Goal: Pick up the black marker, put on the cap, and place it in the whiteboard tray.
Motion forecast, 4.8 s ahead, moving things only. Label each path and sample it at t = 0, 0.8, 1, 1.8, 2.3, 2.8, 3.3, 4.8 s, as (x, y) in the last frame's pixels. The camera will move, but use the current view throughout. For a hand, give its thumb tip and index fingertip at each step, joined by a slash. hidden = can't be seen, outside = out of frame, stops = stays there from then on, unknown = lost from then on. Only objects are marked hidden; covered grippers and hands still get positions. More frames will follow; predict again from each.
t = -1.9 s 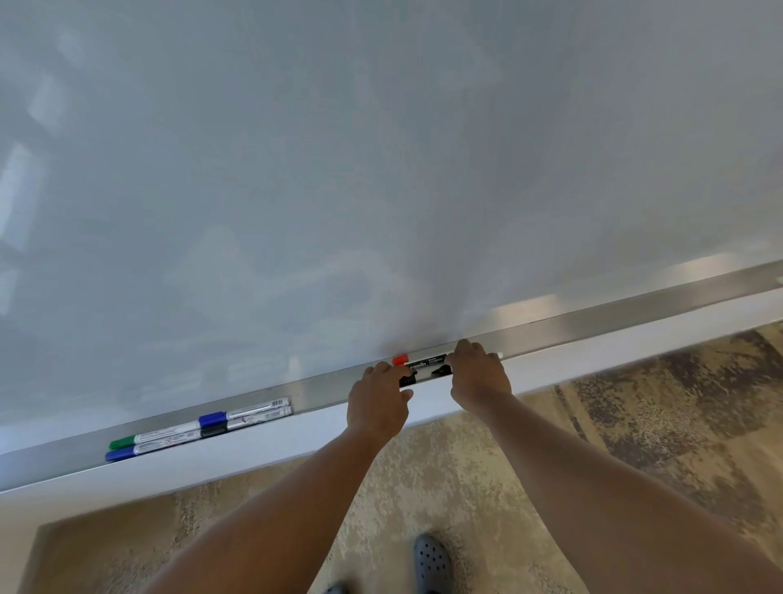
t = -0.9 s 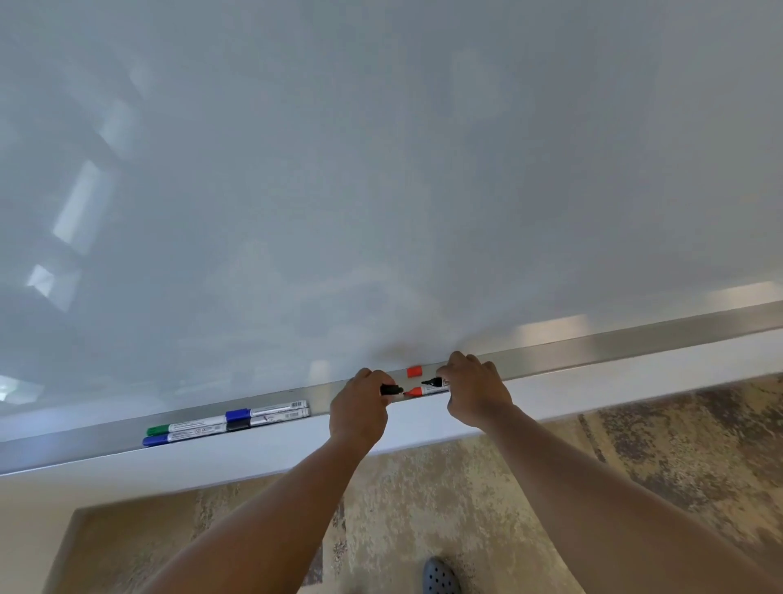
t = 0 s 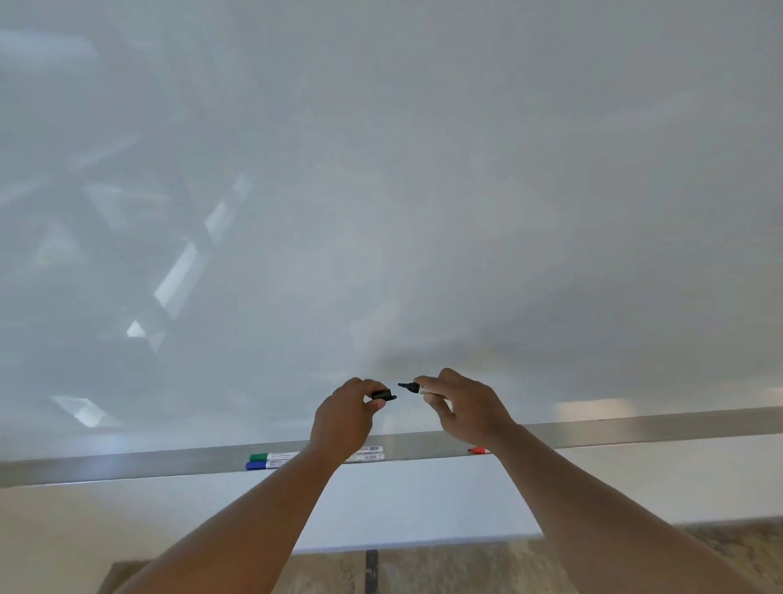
black marker: (434, 393) (414, 370) (413, 367) (407, 354) (406, 360) (396, 395) (408, 419) (418, 443)
black marker cap: (383, 394) (372, 361) (379, 355) (411, 313) (398, 321) (371, 380) (387, 418) (401, 453)
left hand: (378, 395)/(387, 390) (370, 364)/(379, 354) (379, 357)/(387, 345) (411, 326)/(415, 315) (406, 333)/(409, 307) (391, 380)/(379, 381) (383, 416)/(390, 411) (395, 446)/(396, 439)
right hand: (431, 392)/(417, 381) (409, 372)/(402, 366) (408, 369)/(403, 370) (417, 294)/(373, 323) (404, 305)/(369, 344) (404, 408)/(406, 395) (421, 421)/(413, 421) (436, 446)/(422, 440)

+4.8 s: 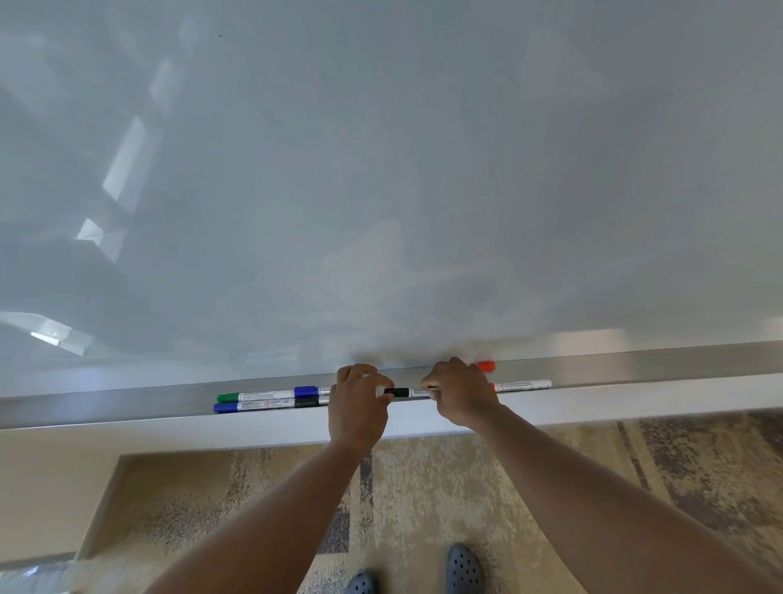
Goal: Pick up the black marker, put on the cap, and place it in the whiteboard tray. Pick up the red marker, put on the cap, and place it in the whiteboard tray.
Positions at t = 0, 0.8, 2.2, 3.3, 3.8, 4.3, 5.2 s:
red marker: (519, 386) (519, 386) (534, 384) (542, 384) (542, 381) (549, 366) (562, 311)
red marker cap: (486, 366) (486, 366) hidden (473, 376) (459, 367) (468, 335) (511, 247)
left hand: (389, 390)/(391, 381) (380, 399)/(374, 373) (490, 376)/(505, 357) (467, 381)/(485, 363) (458, 370)/(470, 364) (464, 345)/(482, 337) (538, 267)/(533, 235)
right hand: (438, 388)/(421, 378) (426, 393)/(414, 380) (547, 397)/(523, 372) (554, 387)/(535, 374) (557, 391)/(536, 369) (561, 363)/(543, 349) (561, 306)/(542, 293)

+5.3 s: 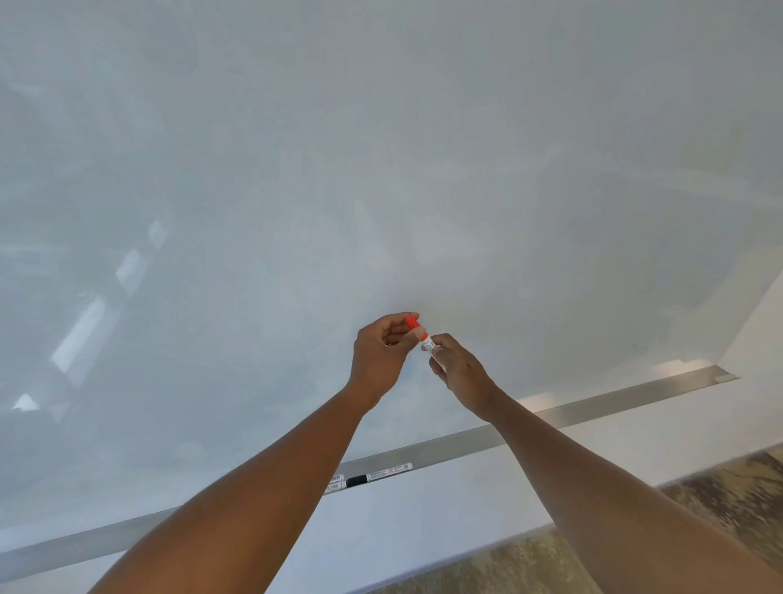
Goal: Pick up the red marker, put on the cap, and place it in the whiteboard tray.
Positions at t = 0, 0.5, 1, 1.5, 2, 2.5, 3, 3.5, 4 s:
red marker: (432, 348) (445, 361) (448, 379) (414, 416) (393, 436) (381, 454) (380, 459) (374, 465) (373, 464)
red marker cap: (412, 323) (443, 327) (434, 355) (388, 412) (371, 440) (358, 457) (358, 463) (354, 471) (352, 469)
left hand: (421, 329)/(417, 314) (451, 337)/(450, 323) (443, 362)/(443, 351) (393, 414)/(394, 409) (364, 440)/(364, 436) (350, 455)/(352, 453) (347, 463)/(350, 454) (358, 478)/(346, 461) (357, 477)/(344, 462)
right hand: (434, 347)/(425, 354) (449, 314)/(423, 364) (437, 340)/(453, 387) (436, 419)/(424, 414) (424, 434)/(404, 432) (411, 448)/(393, 450) (406, 451)/(392, 450) (403, 462)/(389, 460) (396, 459)/(387, 457)

